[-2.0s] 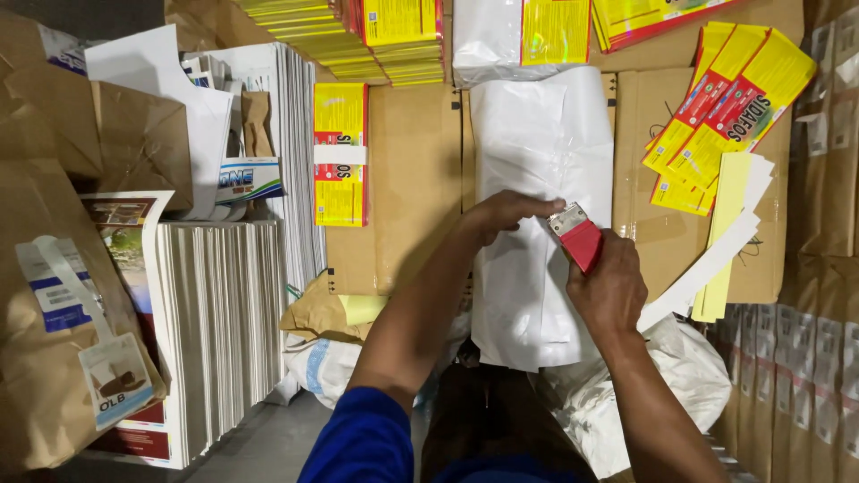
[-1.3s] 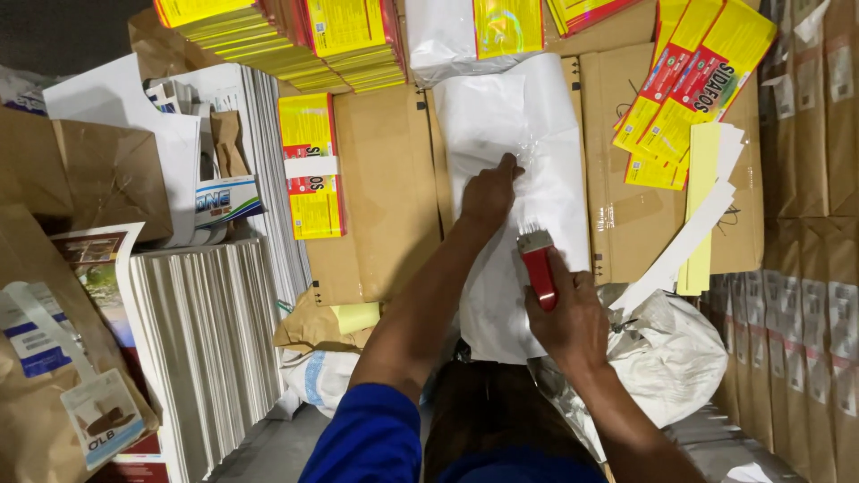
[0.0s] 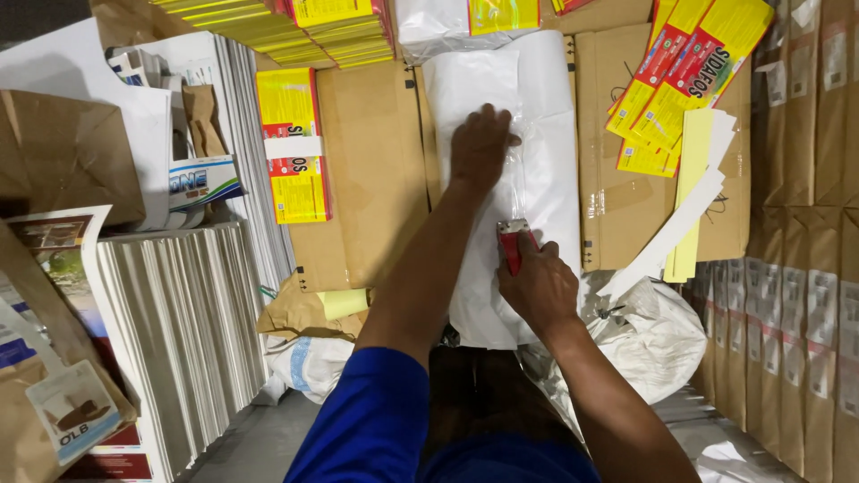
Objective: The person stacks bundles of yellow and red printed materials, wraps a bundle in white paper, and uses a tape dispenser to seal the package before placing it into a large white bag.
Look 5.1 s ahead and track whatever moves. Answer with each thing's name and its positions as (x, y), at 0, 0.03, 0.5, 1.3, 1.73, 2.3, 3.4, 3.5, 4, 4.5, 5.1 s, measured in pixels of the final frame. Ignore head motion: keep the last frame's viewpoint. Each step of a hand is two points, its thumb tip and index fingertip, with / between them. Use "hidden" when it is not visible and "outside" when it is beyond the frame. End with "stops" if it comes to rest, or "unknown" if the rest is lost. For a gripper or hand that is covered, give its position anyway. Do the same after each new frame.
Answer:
red tape dispenser: (513, 247) (512, 247) (516, 266) (509, 300) (518, 279) (607, 219) (630, 208) stops
left hand: (511, 137)/(493, 110) (511, 143)/(501, 119) (520, 210)/(535, 167) (513, 272)/(517, 210) (489, 299)/(502, 229) (510, 305)/(506, 224) (458, 210)/(439, 181) (473, 208)/(438, 176) (518, 231)/(517, 189) (441, 205)/(420, 178) (432, 169)/(431, 150)
right hand: (500, 266)/(520, 237) (501, 265)/(521, 235) (500, 280)/(524, 243) (493, 315)/(513, 295) (491, 273)/(500, 278) (592, 243)/(608, 203) (556, 222)/(563, 189) (543, 217)/(564, 174) (532, 204)/(551, 173) (551, 282)/(557, 256) (560, 197)/(570, 142)

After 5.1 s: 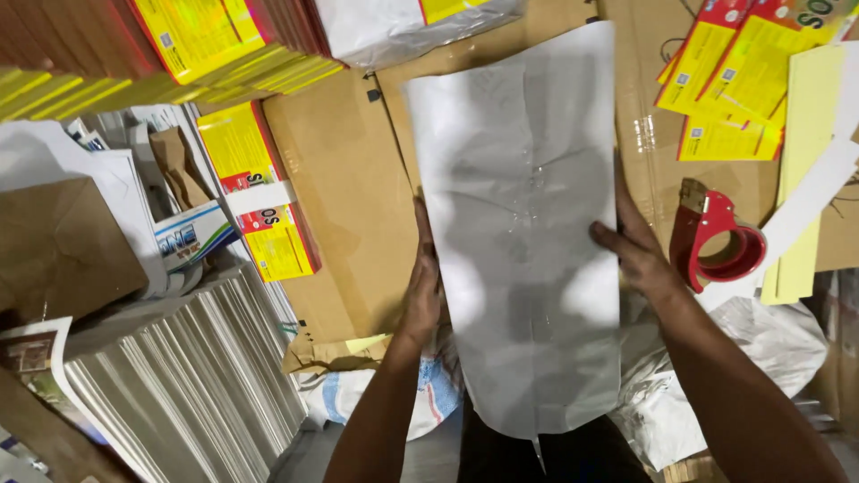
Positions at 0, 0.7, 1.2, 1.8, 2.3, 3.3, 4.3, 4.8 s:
white paper-wrapped bundle of labels: (523, 241) (518, 237) (517, 239) (514, 240) (521, 247) (522, 254) (516, 267) (513, 282)
left hand: (416, 239)/(418, 198) (441, 191)/(440, 155) (462, 166)/(464, 166) (446, 153)/(448, 156) (452, 186)/(435, 191) (499, 150)/(462, 118) (513, 173)/(495, 155) (516, 178)/(493, 151)
right hand: (596, 243)/(605, 162) (590, 158)/(578, 136) (556, 146)/(551, 145) (572, 149)/(574, 155) (579, 162)/(589, 176) (528, 145)/(548, 114) (504, 131)/(496, 122) (517, 155)/(503, 145)

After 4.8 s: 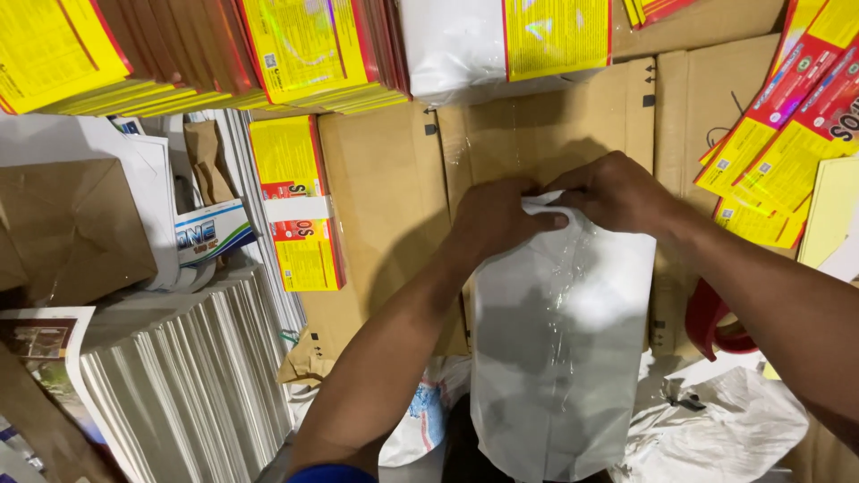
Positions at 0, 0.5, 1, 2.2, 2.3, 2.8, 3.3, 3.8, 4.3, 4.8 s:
red tape dispenser: (715, 319) (715, 319) (715, 319) (654, 273) (632, 267) (623, 237) (608, 245) (606, 247) (587, 295) (564, 323)
white paper-wrapped bundle of labels: (560, 329) (554, 330) (553, 328) (542, 346) (540, 352) (543, 355) (545, 353) (543, 355) (535, 356) (535, 356)
left hand: (565, 226)/(540, 194) (555, 217)/(537, 202) (546, 224)/(541, 216) (574, 183)/(582, 212) (579, 210)/(572, 209) (578, 215)/(572, 207) (577, 213)/(569, 205) (573, 209)/(555, 205) (544, 171)/(539, 167) (537, 164)/(538, 150)
right hand: (561, 201)/(546, 189) (567, 232)/(545, 204) (570, 226)/(562, 215) (707, 292)/(709, 258) (655, 286)/(681, 251) (642, 239)/(658, 221) (622, 253)/(643, 232) (581, 276)/(637, 229) (578, 328)/(607, 279) (539, 355)/(579, 307)

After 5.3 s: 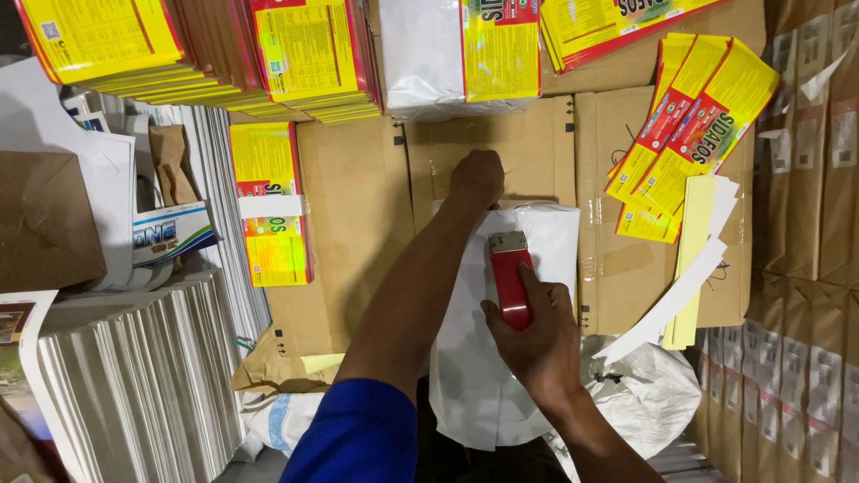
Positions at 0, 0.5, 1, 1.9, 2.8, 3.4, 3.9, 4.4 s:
red tape dispenser: (511, 278) (511, 277) (510, 277) (508, 279) (508, 277) (505, 310) (529, 313) (599, 290)
left hand: (492, 177)/(489, 177) (492, 168)/(485, 164) (501, 158)/(500, 164) (503, 200)/(485, 176) (515, 209)/(508, 197) (518, 271)/(496, 191) (508, 262)/(498, 189) (486, 265)/(485, 262)
right hand: (487, 309)/(523, 262) (488, 308)/(525, 265) (488, 309)/(522, 266) (483, 312)/(520, 267) (487, 302)/(520, 263) (489, 330)/(519, 290) (500, 323)/(513, 310) (645, 265)/(612, 250)

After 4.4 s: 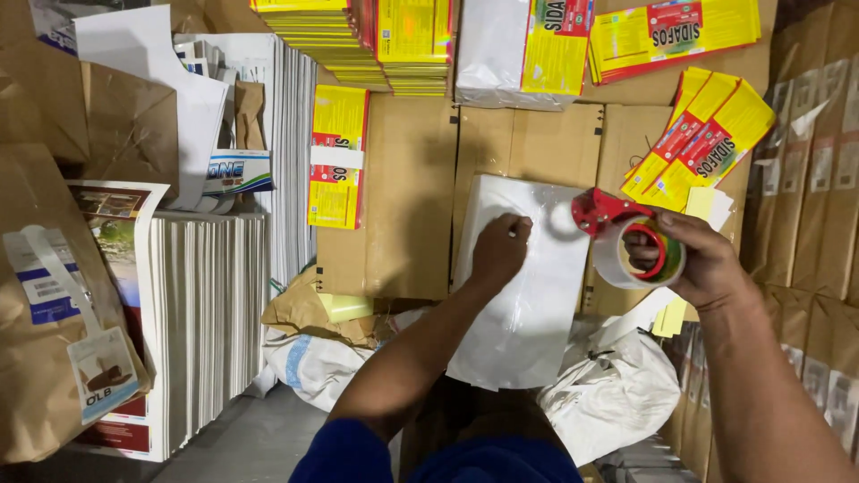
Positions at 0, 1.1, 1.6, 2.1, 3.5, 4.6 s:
red tape dispenser: (628, 241) (593, 279) (568, 233) (604, 154) (562, 164) (625, 268)
white paper-wrapped bundle of labels: (519, 284) (519, 284) (519, 284) (519, 284) (543, 257) (542, 278)
left hand: (529, 223)/(527, 226) (526, 256)/(548, 266) (524, 222)/(531, 222) (472, 146)/(475, 152) (545, 192)/(530, 151) (601, 242)/(613, 211)
right hand: (670, 219)/(643, 210) (615, 314)/(581, 245) (604, 252)/(561, 203) (620, 181)/(589, 148) (571, 167)/(542, 152) (629, 277)/(630, 246)

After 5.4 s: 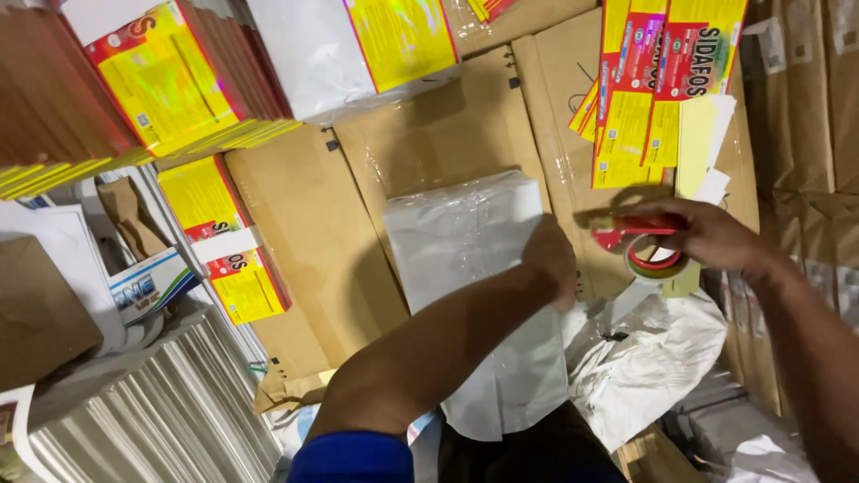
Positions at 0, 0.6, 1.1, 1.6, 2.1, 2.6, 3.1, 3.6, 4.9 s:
white paper-wrapped bundle of labels: (479, 302) (483, 326) (488, 343) (537, 371) (514, 387) (513, 354) (508, 371) (485, 384) (458, 321)
left hand: (568, 299)/(560, 294) (372, 334)/(360, 283) (365, 309)/(378, 260) (352, 342)/(415, 312) (374, 466)/(330, 365) (416, 433)/(378, 328) (446, 456)/(364, 358) (409, 421)/(416, 388) (412, 377)/(433, 321)
right hand: (650, 250)/(625, 225) (580, 304)/(573, 256) (596, 281)/(556, 268) (614, 250)/(578, 257) (615, 379)/(617, 297) (574, 372)/(567, 279) (566, 379)/(564, 317) (594, 398)/(523, 372) (555, 365)/(502, 310)

